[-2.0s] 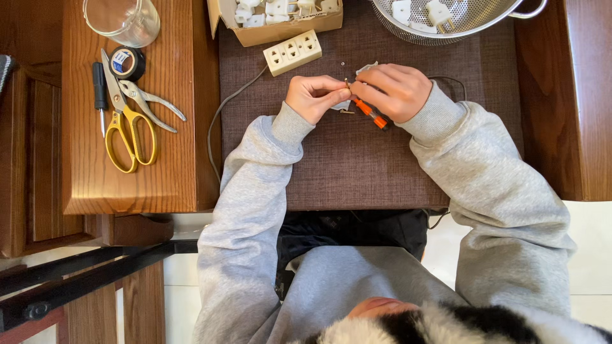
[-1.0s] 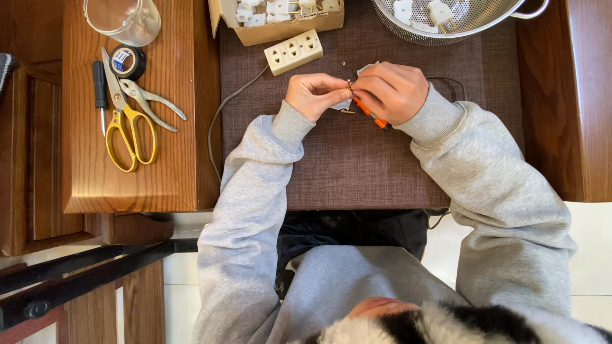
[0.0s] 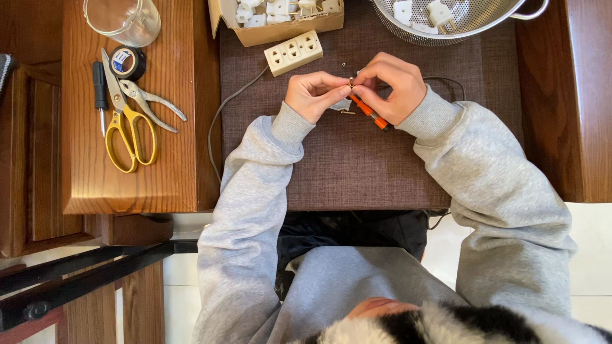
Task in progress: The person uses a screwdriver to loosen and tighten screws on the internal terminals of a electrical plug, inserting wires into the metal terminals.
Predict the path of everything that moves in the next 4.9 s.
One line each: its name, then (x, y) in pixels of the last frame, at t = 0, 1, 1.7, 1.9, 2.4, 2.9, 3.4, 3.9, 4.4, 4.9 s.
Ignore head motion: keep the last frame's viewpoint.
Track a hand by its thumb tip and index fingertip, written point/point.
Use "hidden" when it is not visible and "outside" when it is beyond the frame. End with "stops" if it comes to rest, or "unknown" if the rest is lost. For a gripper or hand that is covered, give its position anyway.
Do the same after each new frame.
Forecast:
orange screwdriver: (369, 112) (369, 112) (369, 112) (369, 112) (369, 112) (369, 112) (369, 112) (369, 112) (348, 94) (354, 98)
brass plug pin with screw terminal: (351, 83) (351, 83) (350, 81) (351, 82) (350, 82) (349, 80) (348, 80) (348, 80) (325, 59) (319, 56)
grey electrical cord: (448, 78) (448, 79) (448, 79) (448, 79) (448, 79) (449, 79) (449, 79) (449, 79) (351, 74) (349, 72)
left hand: (348, 91)/(347, 85) (349, 92)/(347, 87) (348, 90)/(346, 85) (348, 90)/(346, 85) (348, 91)/(347, 84) (348, 90)/(347, 80) (348, 91)/(346, 84) (347, 89)/(345, 82) (326, 67)/(326, 61) (321, 63)/(321, 56)
right hand: (353, 86)/(356, 83) (355, 82)/(357, 83) (355, 80)/(356, 82) (357, 81)/(356, 84) (356, 80)/(357, 82) (356, 79)/(356, 82) (355, 80)/(357, 84) (352, 82)/(356, 82) (345, 103)/(366, 103) (362, 103)/(362, 95)

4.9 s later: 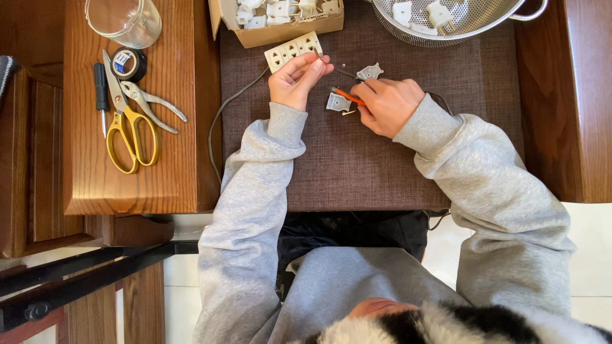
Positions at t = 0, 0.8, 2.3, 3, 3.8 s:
orange screwdriver: (354, 99) (360, 64) (362, 66) (371, 60) (375, 63)
right hand: (362, 105)/(361, 97) (372, 65)/(365, 61) (378, 64)/(363, 59) (388, 59)/(378, 50) (391, 58)/(389, 49)

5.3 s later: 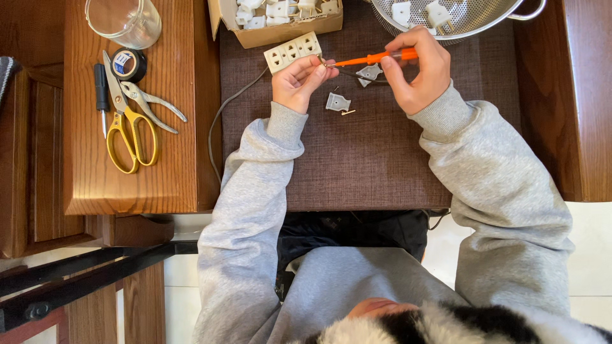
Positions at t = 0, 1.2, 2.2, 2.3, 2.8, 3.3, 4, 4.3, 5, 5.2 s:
orange screwdriver: (375, 58) (377, 58) (377, 60) (377, 59) (370, 73) (383, 50) (373, 69) (368, 77) (363, 81) (362, 80)
brass plug pin with screw terminal: (323, 63) (322, 62) (323, 62) (322, 62) (325, 63) (321, 58) (316, 58) (313, 57) stops
grey electrical cord: (356, 75) (356, 76) (355, 76) (355, 76) (355, 76) (356, 74) (350, 76) (347, 80) stops
left hand: (325, 69)/(324, 64) (324, 68)/(324, 64) (326, 70)/(327, 66) (324, 69)/(326, 65) (326, 70)/(327, 64) (323, 67)/(322, 60) (318, 64)/(320, 55) (313, 61)/(316, 52) stops
right hand: (385, 56)/(392, 50) (392, 48)/(396, 53) (388, 52)/(396, 53) (387, 51)/(392, 50) (380, 54)/(380, 62) (382, 52)/(386, 57) (370, 73)/(375, 70) (361, 89)/(367, 74) (356, 94)/(361, 79) (355, 95)/(360, 78)

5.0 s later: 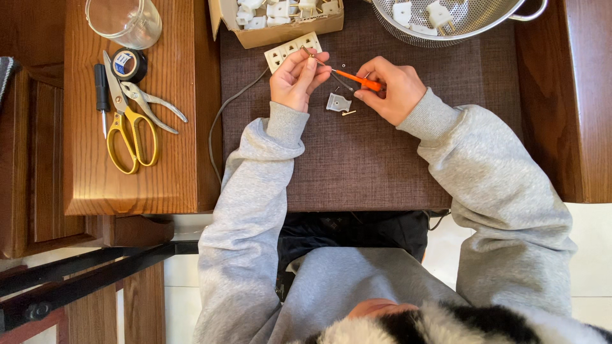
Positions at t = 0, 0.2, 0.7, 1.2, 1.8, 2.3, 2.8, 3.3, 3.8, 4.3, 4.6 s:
orange screwdriver: (363, 81) (363, 81) (363, 81) (370, 58) (368, 61) (364, 62) (362, 62) stops
grey electrical cord: (345, 84) (346, 84) (345, 85) (345, 83) (357, 90) (361, 92) stops
left hand: (313, 60)/(317, 52) (313, 61)/(317, 51) (312, 60)/(316, 53) (313, 62)/(316, 54) (322, 65)/(325, 59) stops
right hand: (356, 95)/(362, 80) (356, 95)/(361, 79) (356, 94)/(361, 79) (370, 66)/(375, 57) (371, 60)/(368, 54) (370, 61)/(366, 54) (381, 57)/(365, 61) (380, 57)/(365, 61) (374, 62)/(364, 64) stops

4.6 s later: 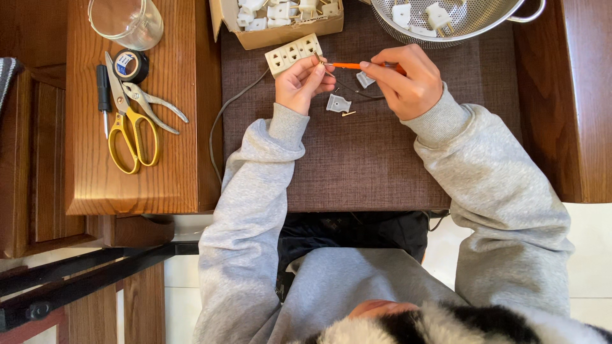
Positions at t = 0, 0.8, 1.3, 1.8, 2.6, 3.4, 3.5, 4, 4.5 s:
orange screwdriver: (359, 66) (362, 66) (362, 67) (363, 68) (364, 69) (365, 69) (365, 69) (368, 64) (384, 62)
grey electrical cord: (361, 94) (362, 95) (362, 95) (363, 96) (363, 96) (363, 94) (363, 94) (362, 92) (351, 84)
right hand: (375, 64)/(364, 64) (371, 65)/(368, 67) (371, 64)/(366, 60) (369, 68)/(367, 63) (367, 68)/(368, 62) (367, 68)/(368, 62) (366, 69)/(368, 63) (369, 65)/(371, 59) (384, 65)/(390, 66)

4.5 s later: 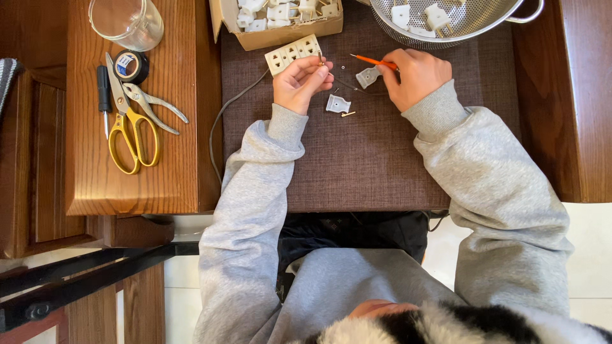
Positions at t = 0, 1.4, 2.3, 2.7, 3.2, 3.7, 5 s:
orange screwdriver: (382, 63) (371, 57) (395, 65) stops
brass plug pin with screw terminal: (322, 62) (312, 58) (309, 56) (309, 54) (319, 64) (317, 60) (325, 62)
grey electrical cord: (350, 85) (343, 82) (340, 86) (339, 86) (333, 84) (327, 77) (333, 77)
left hand: (325, 71)/(325, 62) (313, 63)/(313, 56) (311, 61)/(315, 55) (309, 60)/(314, 54) (321, 70)/(323, 64) (320, 66)/(319, 61) (328, 70)/(325, 58)
right hand: (383, 65)/(389, 66) (370, 69)/(375, 64) (353, 97)/(357, 95) (353, 99)/(358, 99) (338, 87)/(337, 87) (328, 80)/(334, 85) (332, 78)/(339, 83)

